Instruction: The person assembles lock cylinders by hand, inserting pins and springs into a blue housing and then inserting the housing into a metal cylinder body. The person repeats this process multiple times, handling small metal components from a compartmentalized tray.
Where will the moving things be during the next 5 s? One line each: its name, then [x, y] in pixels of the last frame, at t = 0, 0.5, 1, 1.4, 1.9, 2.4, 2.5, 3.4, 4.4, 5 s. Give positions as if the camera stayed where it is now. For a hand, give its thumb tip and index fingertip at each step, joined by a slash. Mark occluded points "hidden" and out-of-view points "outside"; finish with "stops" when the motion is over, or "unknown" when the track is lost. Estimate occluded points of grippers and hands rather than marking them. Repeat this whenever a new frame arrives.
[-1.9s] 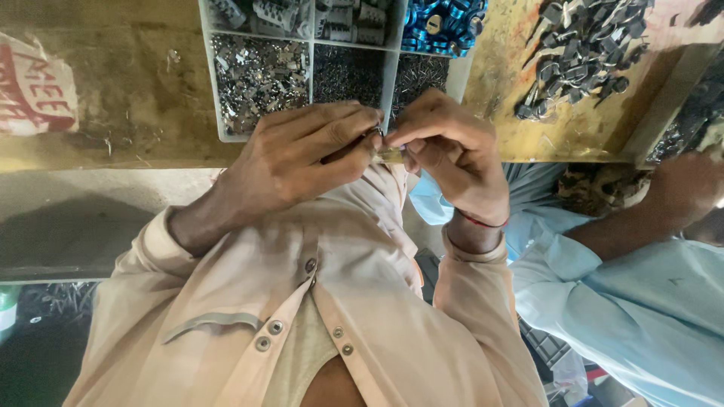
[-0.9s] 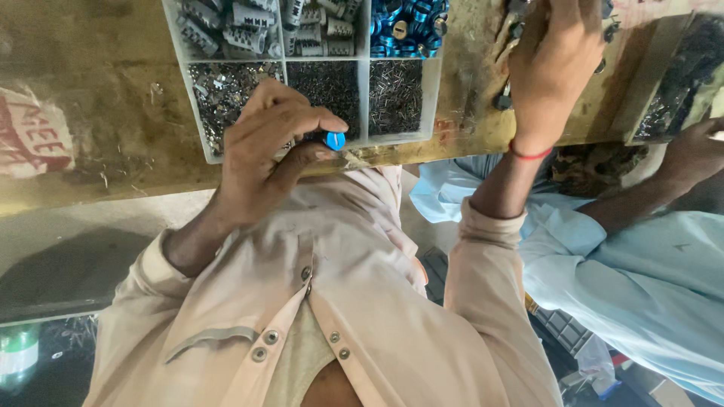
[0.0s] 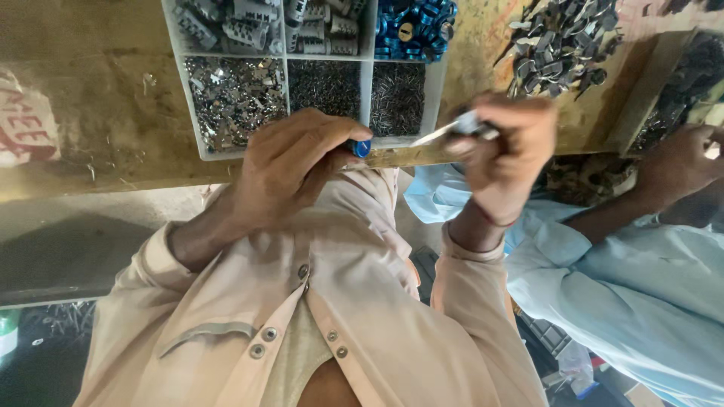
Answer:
blue-capped lock cylinder: [360, 147] [354, 150] [413, 87] [471, 25] stops
black-headed keys on a ring: [466, 124] [389, 151] [501, 64] [454, 58] stops
small metal shutter plate: hidden hidden hidden hidden hidden [338, 140] [338, 141] [334, 146] [352, 148] [338, 164]
left hand: [356, 156]/[359, 128] [346, 161]/[348, 132] [302, 135]/[289, 112] [260, 132]/[248, 131] [272, 131]/[273, 119] [330, 146]/[331, 124] [330, 147]/[331, 124] [326, 150]/[328, 136] [344, 152]/[349, 143] [331, 170]/[334, 159]
right hand: [464, 124]/[494, 101] [380, 157]/[404, 149] [494, 88]/[527, 51] [333, 123]/[335, 111] [326, 116]/[331, 111] [352, 131]/[342, 136] [353, 132]/[343, 134] [395, 112]/[400, 107] [362, 161]/[371, 146] [343, 174]/[348, 163]

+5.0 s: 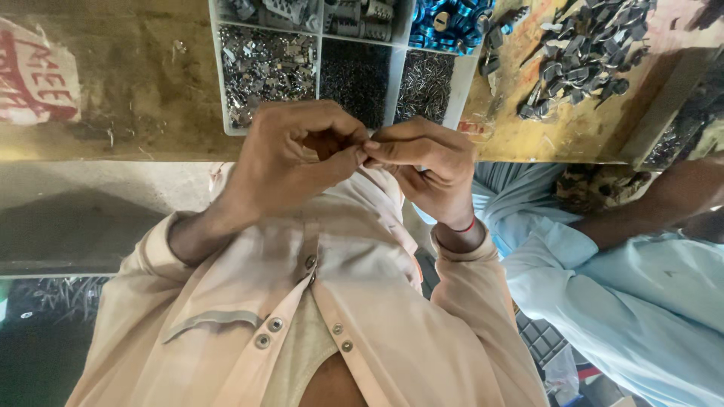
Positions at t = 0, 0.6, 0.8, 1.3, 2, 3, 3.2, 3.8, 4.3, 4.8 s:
grey slotted lock cylinder: hidden hidden [385, 41] [372, 129] [374, 131] [367, 140] [365, 140] [373, 136] [371, 129] [368, 129]
small metal shutter plate: [365, 148] [354, 134] [351, 122] [361, 134] [364, 140] hidden hidden hidden hidden hidden
left hand: [358, 153]/[362, 142] [343, 135]/[346, 131] [339, 122]/[346, 117] [354, 136]/[346, 131] [357, 137]/[341, 135] [359, 145]/[359, 139] [353, 147]/[352, 139] [357, 158]/[357, 150] [355, 154]/[352, 147] [367, 155]/[380, 120]
right hand: [369, 159]/[377, 147] outside [379, 46]/[388, 2] [383, 126]/[376, 106] [394, 134]/[371, 121] [451, 32]/[456, 16] [465, 10]/[471, 7] [398, 138]/[390, 120] [405, 140]/[395, 122] [376, 142]/[383, 106]

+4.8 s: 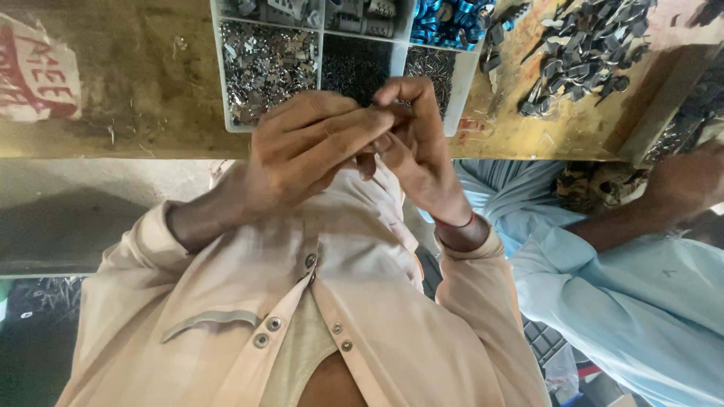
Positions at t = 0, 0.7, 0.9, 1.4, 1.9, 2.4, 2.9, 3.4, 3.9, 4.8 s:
blue-capped lock cylinder: [514, 16] [518, 47] [446, 74] [397, 95] [355, 122] hidden hidden hidden hidden hidden
black-headed keys on a ring: [492, 47] [533, 66] [459, 118] [417, 114] [389, 165] hidden hidden hidden hidden hidden
grey slotted lock cylinder: [370, 124] [365, 124] [382, 135] [371, 128] [407, 200] hidden hidden hidden hidden hidden
blue lock cap: [386, 127] [374, 126] [390, 135] [379, 130] [407, 188] hidden hidden hidden hidden hidden
small metal shutter plate: hidden hidden hidden hidden hidden hidden hidden [351, 118] [370, 118] [365, 131]
left hand: [369, 151]/[382, 115] [368, 130]/[374, 105] [381, 136]/[388, 113] [370, 135]/[374, 104] [354, 164]/[354, 153] [288, 103]/[280, 93] [285, 114]/[279, 105] [341, 121]/[337, 103] [357, 121]/[364, 102] [357, 137]/[361, 123]
right hand: [377, 138]/[385, 103] [519, 77]/[538, 50] [435, 129]/[492, 115] [386, 133]/[442, 110] [389, 229]/[369, 156] [366, 102]/[375, 87] [365, 95]/[370, 83] [380, 102]/[370, 111] [378, 115]/[366, 115] [420, 104]/[428, 97]

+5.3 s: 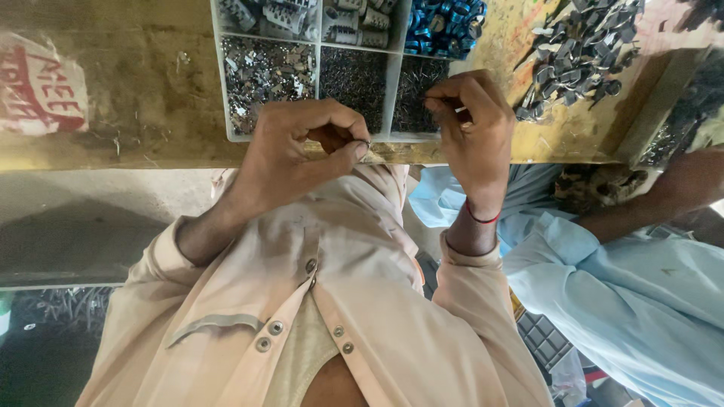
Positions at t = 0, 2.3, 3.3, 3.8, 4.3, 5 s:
grey slotted lock cylinder: hidden hidden [367, 131] [369, 131] [377, 146] [356, 139]
small metal shutter plate: [368, 145] [348, 151] [358, 140] hidden hidden hidden
left hand: [357, 148]/[361, 135] [343, 152]/[344, 147] [350, 140]/[337, 138] [362, 152]/[355, 131] [352, 156]/[359, 151] [342, 162]/[339, 144]

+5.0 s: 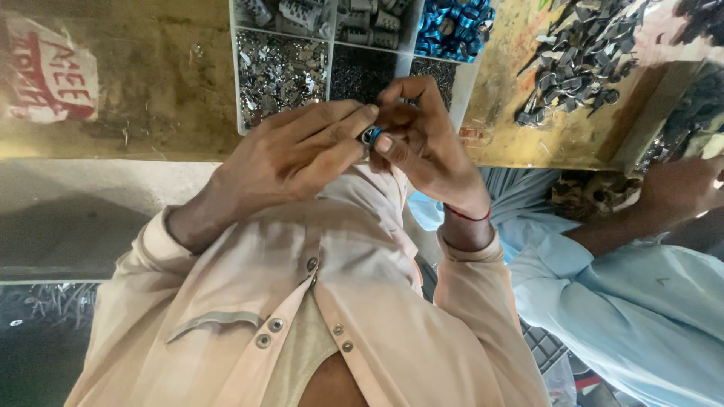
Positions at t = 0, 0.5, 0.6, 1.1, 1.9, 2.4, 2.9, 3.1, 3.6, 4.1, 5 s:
grey slotted lock cylinder: [365, 137] [365, 145] [357, 128] [365, 123] hidden hidden [505, 31] stops
blue lock cap: [372, 135] [373, 147] [363, 130] [373, 124] [381, 140] [435, 97] [500, 46] stops
black-headed keys on a ring: hidden hidden hidden hidden hidden [493, 55] [493, 76] stops
left hand: [352, 158]/[352, 139] [382, 163]/[381, 130] [369, 141]/[369, 113] [371, 130]/[377, 99] [372, 145]/[385, 111] [319, 104]/[312, 86] [294, 108]/[285, 96] [295, 113]/[292, 106] [289, 113]/[286, 105] [354, 128]/[368, 113] [362, 140]/[367, 130]
right hand: [382, 139]/[389, 106] [411, 144]/[412, 117] [570, 26]/[554, 42] outside [415, 127]/[402, 113] [501, 74]/[511, 33] [361, 103]/[362, 95] [377, 110]/[378, 97] [388, 103]/[390, 96] [390, 123]/[392, 118] [374, 137]/[397, 121]

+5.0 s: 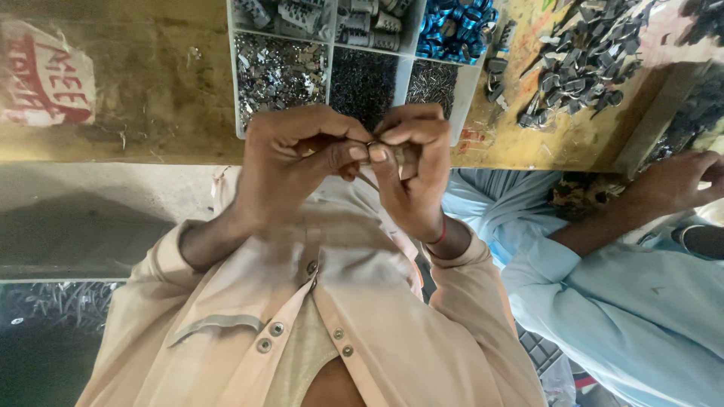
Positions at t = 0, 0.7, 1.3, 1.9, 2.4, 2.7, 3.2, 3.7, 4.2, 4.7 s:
small metal shutter plate: [369, 145] [360, 131] [380, 138] [361, 150] [360, 146] [360, 144] [364, 149] [365, 136] [370, 131] hidden
left hand: [361, 146]/[367, 135] [354, 133]/[356, 125] [369, 141]/[373, 135] [354, 153]/[355, 150] [355, 151]/[356, 143] [353, 148]/[356, 140] [354, 148]/[359, 145] [359, 134]/[350, 131] stops
right hand: [373, 142]/[397, 127] [433, 112]/[440, 107] [386, 149]/[396, 140] [364, 161]/[370, 139] unknown

